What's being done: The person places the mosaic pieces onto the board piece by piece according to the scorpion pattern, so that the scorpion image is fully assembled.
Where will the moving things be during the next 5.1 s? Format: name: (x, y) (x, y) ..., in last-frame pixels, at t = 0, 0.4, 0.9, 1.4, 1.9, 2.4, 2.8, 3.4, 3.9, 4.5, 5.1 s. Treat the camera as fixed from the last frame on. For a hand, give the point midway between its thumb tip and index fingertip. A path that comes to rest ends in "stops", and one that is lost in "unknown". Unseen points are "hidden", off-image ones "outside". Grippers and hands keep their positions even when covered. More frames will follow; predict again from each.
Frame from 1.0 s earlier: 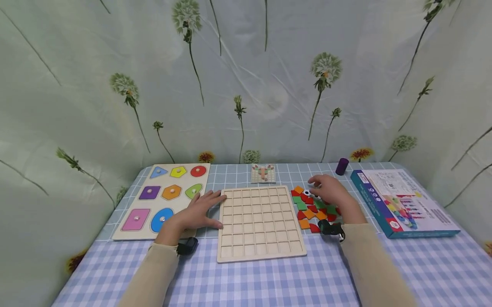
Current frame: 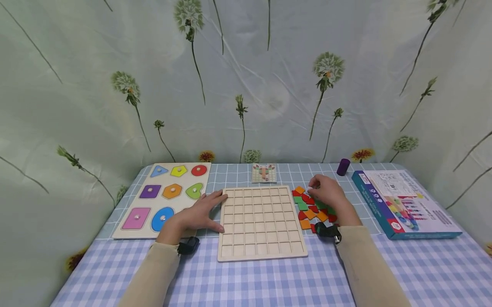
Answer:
white eye tile: (310, 190) (308, 183) (288, 183) (265, 180) (253, 191) (249, 192) stops
right hand: (308, 190) (305, 182) (284, 182) (262, 182) (249, 188) (245, 190) (244, 192) (246, 192) (261, 186) (297, 178) (311, 188)

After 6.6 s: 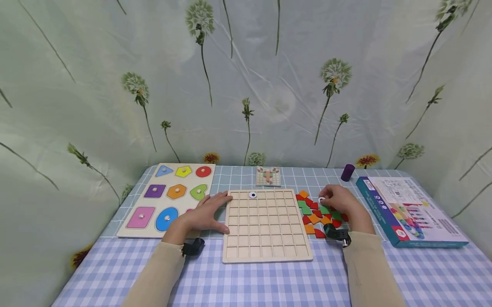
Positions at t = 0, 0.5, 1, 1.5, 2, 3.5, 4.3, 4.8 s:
white eye tile: (321, 200) (321, 194) (312, 187) (296, 187) (282, 190) (270, 194) stops
right hand: (319, 202) (317, 196) (307, 186) (293, 186) (280, 190) (268, 194) (271, 190) (289, 182)

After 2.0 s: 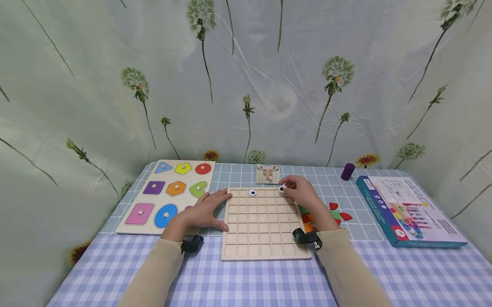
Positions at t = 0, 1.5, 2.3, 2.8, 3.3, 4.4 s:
white eye tile: (282, 188) (269, 192) stops
right hand: (280, 188) (267, 192) (271, 188) (289, 180) (301, 185) (297, 196)

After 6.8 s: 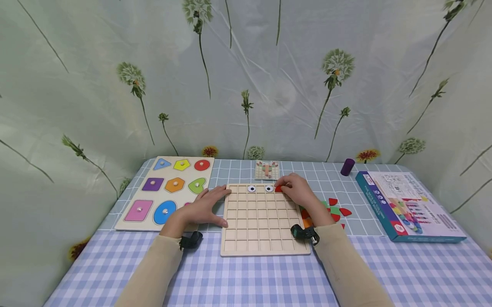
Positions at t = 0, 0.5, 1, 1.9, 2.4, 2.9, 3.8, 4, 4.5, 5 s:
red quarter-circle tile: (309, 197) (309, 197) (309, 197) (309, 197) (309, 197) (309, 197) (307, 195) (308, 194) (308, 192) (301, 186)
right hand: (277, 188) (276, 187) (277, 187) (291, 179) (303, 190) (306, 197) (303, 198) (303, 197) (305, 197) (299, 187)

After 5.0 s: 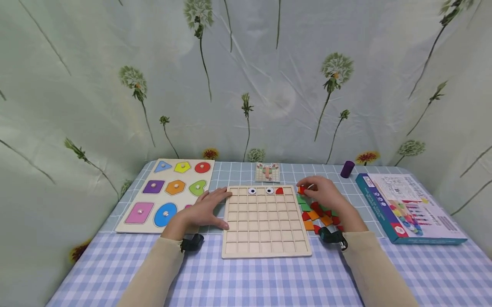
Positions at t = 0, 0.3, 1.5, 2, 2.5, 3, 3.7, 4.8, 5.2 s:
red quarter-circle tile: (301, 188) (299, 191) (291, 197) stops
right hand: (299, 189) (296, 191) (288, 196) (287, 197) (286, 196) (293, 189) (297, 198) (298, 195) (291, 189)

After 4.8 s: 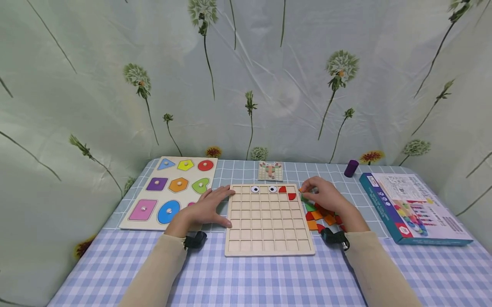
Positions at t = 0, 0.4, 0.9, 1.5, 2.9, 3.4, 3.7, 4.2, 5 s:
green square tile: (304, 196) (298, 193) (289, 190) (288, 195) (283, 196) stops
right hand: (301, 194) (294, 188) (287, 190) (287, 195) (285, 195) (297, 189) (304, 194) (306, 207) (306, 210)

